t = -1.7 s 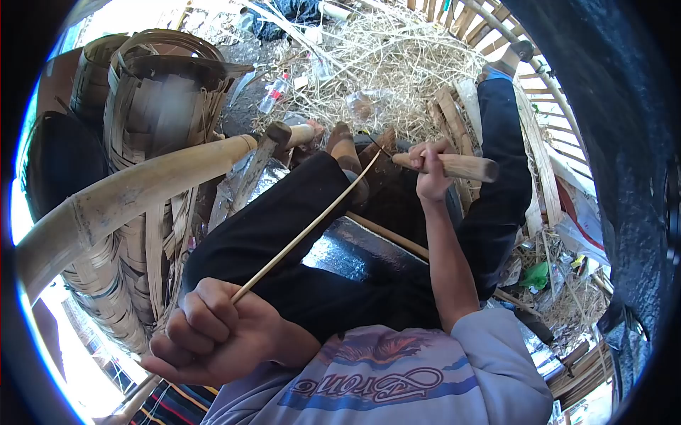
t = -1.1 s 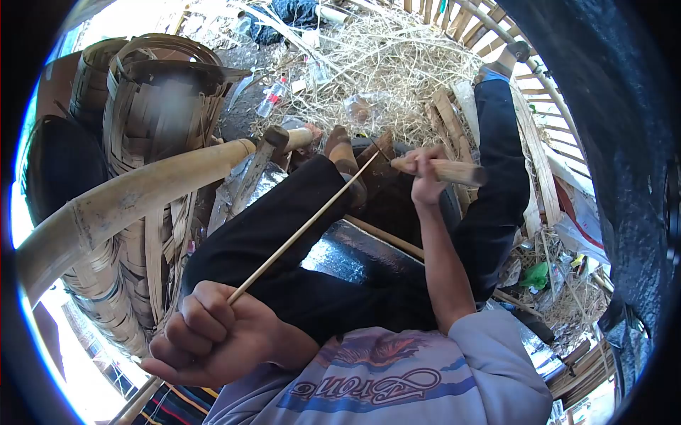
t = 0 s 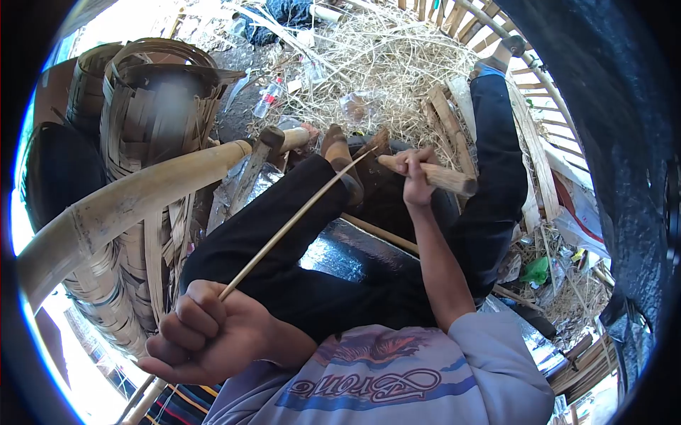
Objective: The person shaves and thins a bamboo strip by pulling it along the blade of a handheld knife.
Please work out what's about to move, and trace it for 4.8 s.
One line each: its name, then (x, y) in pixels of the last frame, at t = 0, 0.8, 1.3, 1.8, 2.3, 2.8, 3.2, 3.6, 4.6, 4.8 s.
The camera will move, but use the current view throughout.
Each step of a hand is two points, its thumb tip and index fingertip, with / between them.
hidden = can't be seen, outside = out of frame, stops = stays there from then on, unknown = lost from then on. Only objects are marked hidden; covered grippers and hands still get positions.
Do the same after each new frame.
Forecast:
thin bamboo strip: (264, 253) (267, 255) (269, 252) (282, 242) (300, 249) (300, 252) (308, 254) (312, 259) (309, 255) (316, 258)
wooden-handled knife with curved blade: (416, 170) (421, 161) (411, 167) (415, 165) (422, 144) (413, 155) (418, 144) (428, 131) (426, 139) (419, 151)
left hand: (140, 356)/(193, 352) (138, 351)/(190, 348) (139, 354)/(191, 350) (154, 338)/(212, 335) (179, 382)/(233, 352) (187, 377)/(237, 356) (220, 388)/(256, 364) (255, 418)/(266, 377) outside/(267, 377) outside/(276, 378)
right hand: (420, 158)/(419, 163) (416, 143)/(417, 151) (400, 155)/(405, 160) (405, 152)/(410, 160) (411, 139)/(415, 147) (398, 151)/(407, 158) (398, 142)/(407, 148) (406, 127)/(413, 135) (414, 131)/(420, 138) (407, 147)/(414, 154)

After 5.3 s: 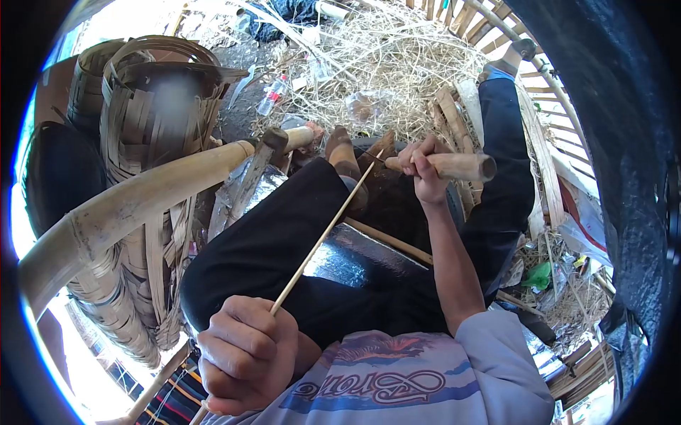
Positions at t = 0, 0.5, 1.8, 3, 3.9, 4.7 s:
thin bamboo strip: (298, 274) (297, 270) (294, 270) (285, 269) (281, 267) (264, 279)
wooden-handled knife with curved blade: (424, 165) (426, 164) (413, 178) (423, 171) (420, 177) (436, 172)
left hand: (205, 407)/(252, 379) (196, 399)/(244, 373) (190, 396)/(239, 371) (173, 374)/(224, 360) (168, 369)/(219, 359) (157, 352)/(200, 341)
right hand: (412, 153)/(418, 160) (422, 154)/(426, 159) (399, 165)/(408, 170) (418, 162)/(419, 165) (405, 170)/(413, 172) (449, 157)/(447, 163)

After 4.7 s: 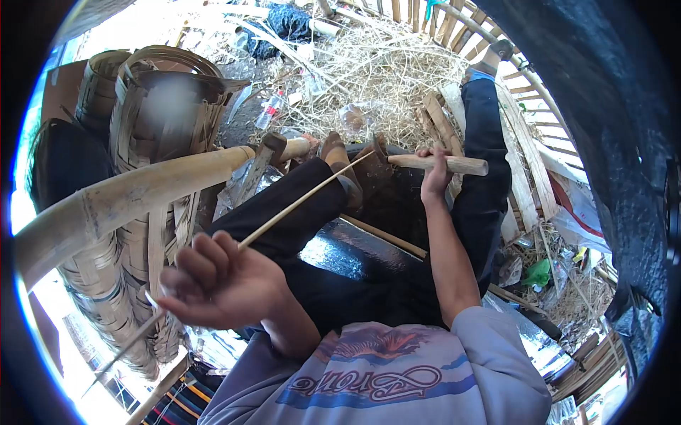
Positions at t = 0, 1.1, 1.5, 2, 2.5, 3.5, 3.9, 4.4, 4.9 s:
thin bamboo strip: (266, 227) (258, 269) (264, 255) (275, 252) (290, 262) (297, 265) (296, 267) (302, 270) (312, 273)
wooden-handled knife with curved blade: (424, 163) (431, 187) (421, 282) (418, 332) (433, 305) (401, 189) (373, 206) (383, 198) (385, 203)
left hand: (153, 295)/(198, 290) (163, 309)/(206, 294) (167, 315)/(211, 296) (178, 325)/(218, 303) (193, 340)/(229, 313) (197, 348)/(234, 315) (199, 350)/(236, 317) (205, 359)/(245, 322) (202, 357)/(249, 322)
right hand: (434, 148)/(433, 154) (436, 168)/(437, 175) (457, 296)/(451, 283) (467, 380)/(463, 357) (447, 348)/(460, 332) (445, 160)/(436, 177) (435, 165)/(425, 185) (432, 170)/(423, 188) (438, 170)/(429, 188)

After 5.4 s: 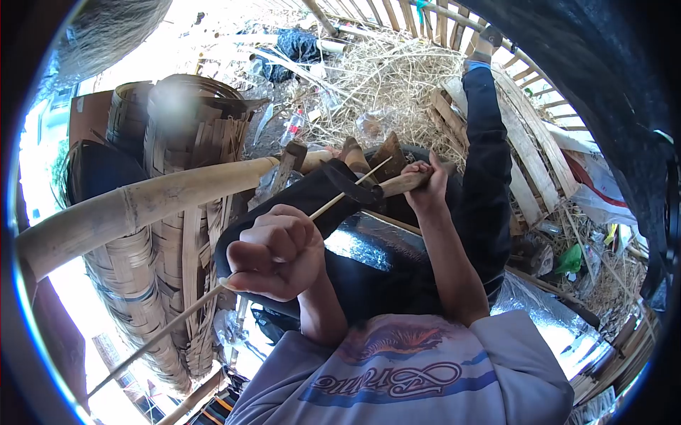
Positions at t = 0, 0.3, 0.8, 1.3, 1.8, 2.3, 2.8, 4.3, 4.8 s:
thin bamboo strip: (315, 215) (315, 213) (313, 210) (310, 212) (307, 209) (310, 209) (306, 209) (298, 218) (311, 213)
wooden-handled knife with curved blade: (395, 186) (390, 188) (404, 186) (394, 190) (399, 193) (394, 194) (393, 192) (396, 197) (399, 199)
left hand: (222, 291)/(267, 262) (219, 286)/(265, 259) (218, 282)/(258, 259) (219, 281)/(256, 258) (214, 277)/(253, 256) (220, 282)/(258, 258) (214, 279)/(253, 256) (203, 279)/(241, 263) (215, 264)/(256, 253)

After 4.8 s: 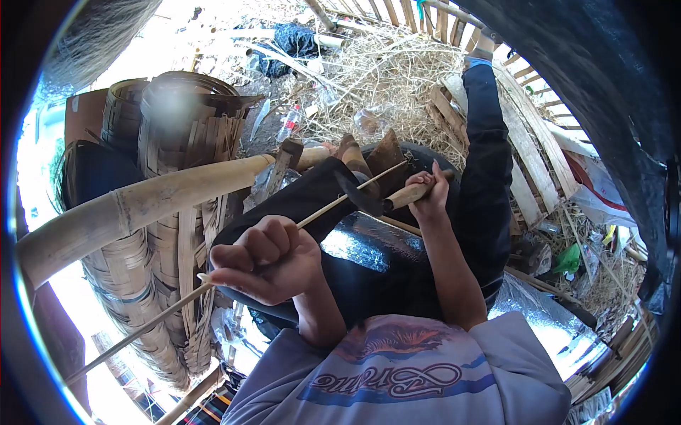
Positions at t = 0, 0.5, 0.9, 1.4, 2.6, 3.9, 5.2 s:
thin bamboo strip: (304, 222) (297, 222) (298, 220) (308, 216) (269, 225) (580, 254) hidden
wooden-handled knife with curved blade: (397, 200) (386, 198) (390, 194) (386, 192) (419, 175) (589, 297) hidden
left hand: (207, 276)/(248, 264) (203, 288)/(242, 270) (201, 279)/(242, 260) (205, 271)/(247, 257) (163, 251)/(208, 250) (400, 145)/(438, 157) (81, 244)/(84, 120)
right hand: (439, 162)/(432, 178) (427, 161)/(422, 177) (429, 158)/(424, 174) (428, 158)/(421, 174) (483, 144)/(472, 159) (617, 282)/(623, 274) unknown

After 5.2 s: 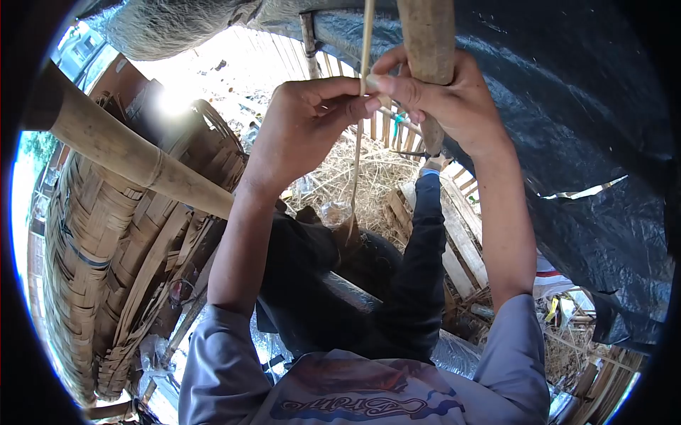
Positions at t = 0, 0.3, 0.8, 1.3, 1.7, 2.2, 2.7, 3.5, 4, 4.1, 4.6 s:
thin bamboo strip: (363, 90) (334, 88) (319, 88) (312, 85) (301, 87) (301, 85) (308, 90) (299, 106) (299, 117) (305, 121) (270, 163)
wooden-handled knife with curved blade: (430, 85) (496, 107) (444, 94) (407, 95) (409, 91) (406, 97) (374, 104) (416, 141) (415, 156) (405, 173) (380, 243)
left hand: (368, 111)/(371, 103) (349, 93)/(337, 95) (334, 90)/(325, 92) (325, 91)/(318, 92) (317, 92)/(310, 93) (320, 89)/(313, 92) (321, 87)/(313, 91) (301, 86)/(296, 84) (295, 91)/(292, 88) (302, 99)/(297, 100) (294, 174)/(287, 171)
right hand: (386, 86)/(388, 78) (498, 55)/(495, 46) outside (483, 2)/(470, 1) outside outside/(463, 8) (384, 30)/(392, 32) (444, 97)/(449, 101) (447, 128)/(446, 122) (410, 150)/(417, 153) (372, 232)/(376, 235)

